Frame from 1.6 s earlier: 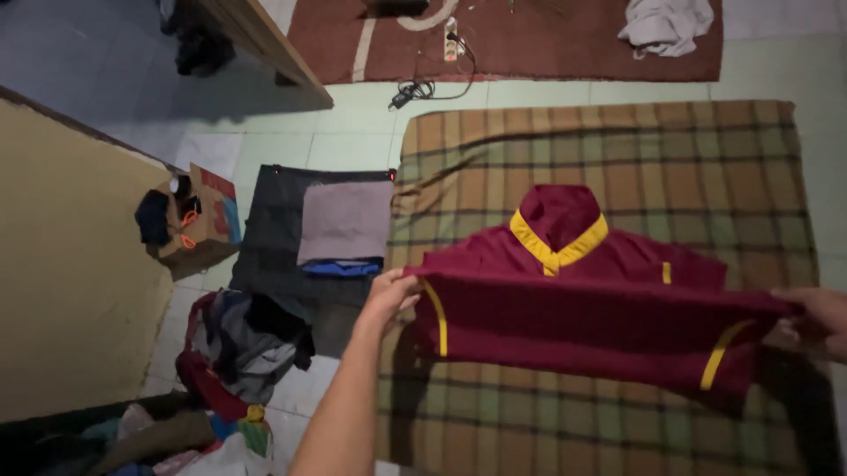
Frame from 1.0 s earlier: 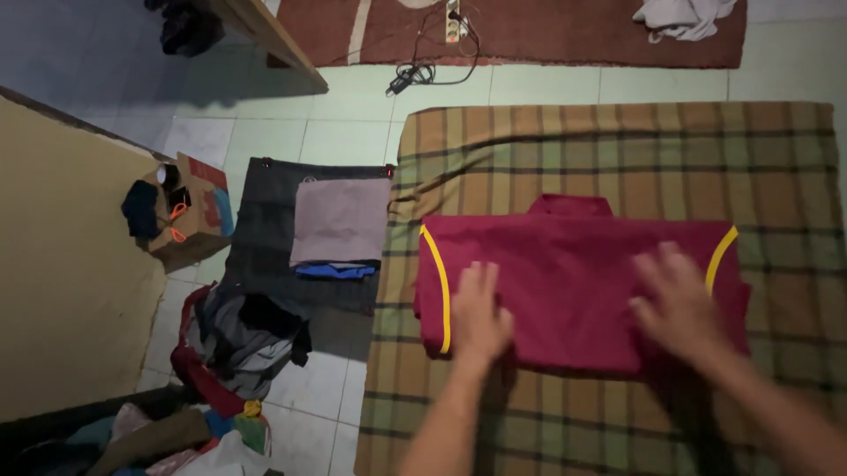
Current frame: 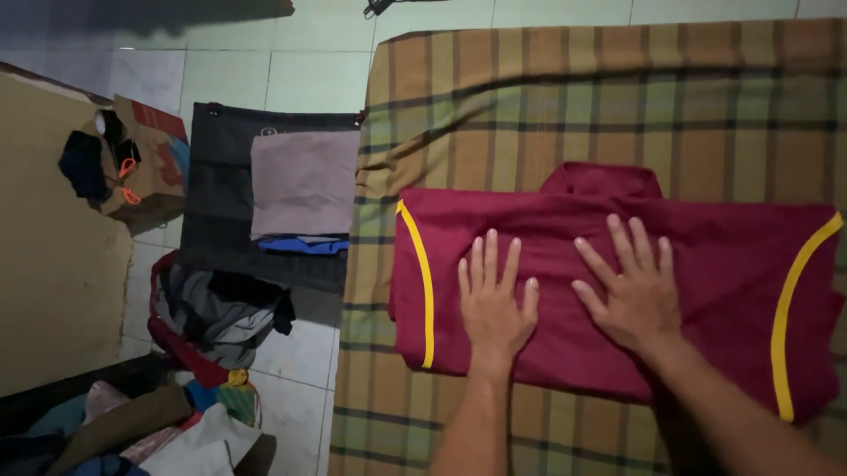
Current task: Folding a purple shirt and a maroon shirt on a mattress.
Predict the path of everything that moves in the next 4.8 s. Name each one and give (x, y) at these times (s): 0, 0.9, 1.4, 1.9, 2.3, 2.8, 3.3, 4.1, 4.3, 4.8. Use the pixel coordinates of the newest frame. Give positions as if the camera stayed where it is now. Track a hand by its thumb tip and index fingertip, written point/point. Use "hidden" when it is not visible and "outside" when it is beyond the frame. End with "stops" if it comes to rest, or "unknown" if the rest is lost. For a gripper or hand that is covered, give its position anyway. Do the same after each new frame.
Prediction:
maroon shirt with yellow trim: (609, 294) (606, 297) (599, 296) (607, 289) (609, 287) (601, 280) (588, 271) (599, 301) (590, 297) (589, 297)
left hand: (532, 279)/(516, 238) (418, 310)/(390, 278) (530, 377)/(530, 335) (494, 372)/(482, 331) (442, 355)/(428, 329) (414, 334)/(384, 305) (394, 316)/(394, 314) (525, 329)/(503, 293) (545, 349)/(495, 305) (567, 367)/(486, 372)
right hand: (576, 283)/(580, 238) (764, 302)/(811, 261) (586, 398)/(579, 347) (643, 389)/(649, 340) (752, 377)/(775, 357) (763, 356)/(798, 337) (758, 362)/(767, 364) (602, 292)/(615, 217) (568, 274)/(562, 201) (560, 250)/(577, 161)

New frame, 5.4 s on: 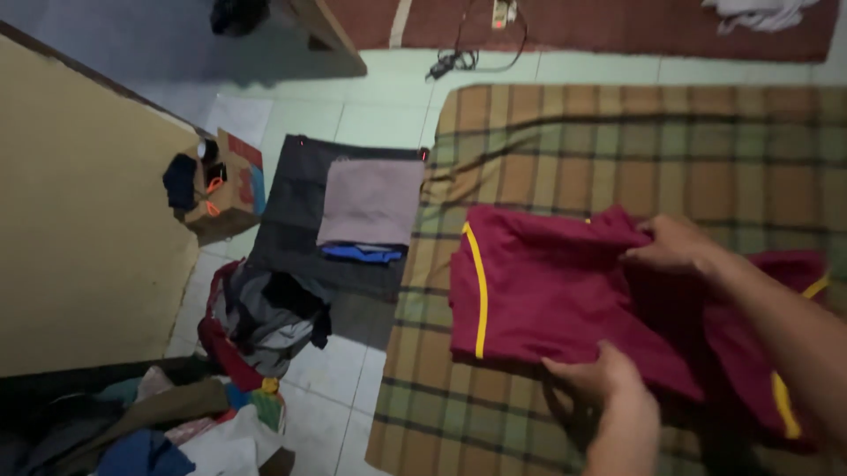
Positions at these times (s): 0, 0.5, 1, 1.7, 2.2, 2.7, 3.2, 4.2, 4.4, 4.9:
maroon shirt with yellow trim: (629, 311) (646, 281) (676, 295) (675, 305) (662, 276) (653, 268) (630, 336) (633, 354) (637, 356) (641, 357)
left hand: (603, 346)/(544, 361) (578, 292)/(500, 263) (571, 296)/(548, 246) (559, 270)/(556, 233) (549, 211)/(545, 195) (549, 301)/(540, 274) (540, 398)/(531, 378) (555, 330)/(541, 297) (553, 326)/(535, 289) (558, 297)/(547, 292)
right hand: (626, 258)/(634, 234) (703, 253)/(696, 237) (736, 267)/(769, 207) (757, 289)/(757, 268) (785, 226)/(798, 202) (747, 330)/(791, 281) (712, 431)/(751, 397) (688, 328)/(693, 291) (704, 316)/(731, 280) (724, 306)/(732, 300)

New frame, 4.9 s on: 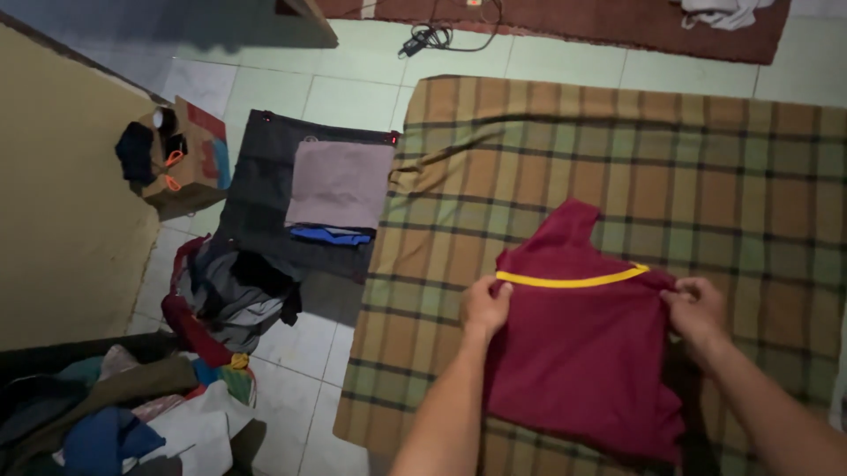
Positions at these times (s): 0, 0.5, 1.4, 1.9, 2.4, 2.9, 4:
left hand: (510, 287)/(500, 281) (507, 275)/(502, 277) (532, 288)/(526, 276) (532, 302)/(539, 283) (539, 313)/(533, 298) (533, 301)/(534, 296) (490, 263)/(490, 277)
right hand: (660, 297)/(668, 291) (644, 295)/(661, 286) (566, 227)/(577, 188) (581, 238)/(579, 222) (576, 298)/(570, 287) (603, 316)/(577, 299) (648, 282)/(656, 283)

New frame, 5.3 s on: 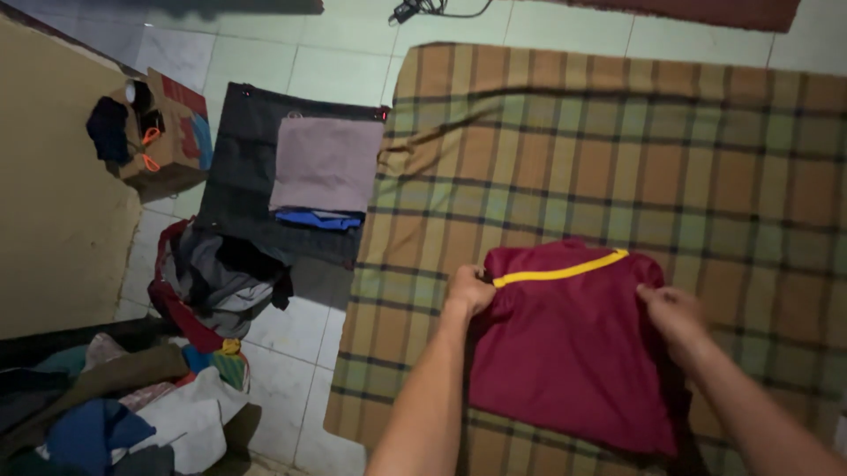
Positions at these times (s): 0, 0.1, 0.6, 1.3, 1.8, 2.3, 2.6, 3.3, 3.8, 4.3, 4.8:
maroon shirt with yellow trim: (572, 344) (570, 342) (578, 342) (578, 320) (577, 320) (576, 336) (577, 341) (574, 329) (573, 327) (573, 328) (559, 343)
left hand: (490, 286)/(488, 283) (486, 284)/(487, 282) (486, 271)/(484, 267) (562, 278)/(562, 245) (533, 259)/(508, 213) (513, 280)/(509, 255) (518, 286)/(511, 272) (505, 350)/(478, 336) (515, 374)/(510, 360) (481, 348)/(485, 343) (450, 330)/(456, 326)
right hand: (638, 288)/(646, 292) (651, 282)/(648, 291) (698, 291)/(693, 287) (559, 283)/(566, 244) (593, 268)/(635, 217) (598, 305)/(606, 268) (601, 307)/(597, 288) (615, 366)/(695, 355) (612, 391)/(649, 364) (643, 389)/(639, 376) (640, 366)/(642, 360)

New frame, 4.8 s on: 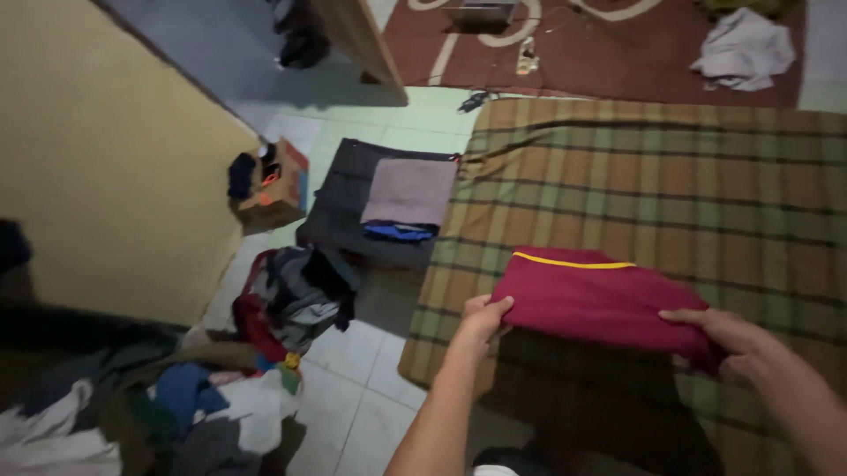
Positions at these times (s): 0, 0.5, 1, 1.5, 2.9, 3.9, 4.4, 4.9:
maroon shirt with yellow trim: (598, 304) (582, 315) (557, 314) (479, 287) (374, 225) (372, 174) (397, 137) (428, 219)
left hand: (511, 296)/(515, 297) (488, 320)/(491, 320) (462, 310)/(466, 308) (402, 282)/(410, 283) (316, 220)/(322, 223) (322, 170)/(327, 173) (346, 153)/(351, 151) (368, 256)/(371, 254)
right hand: (662, 311)/(665, 320) (645, 306)/(650, 311) (615, 301)/(617, 298) (523, 276)/(532, 274) (408, 212)/(421, 217) (403, 160)/(428, 163) (425, 148)/(446, 143) (450, 245)/(479, 241)

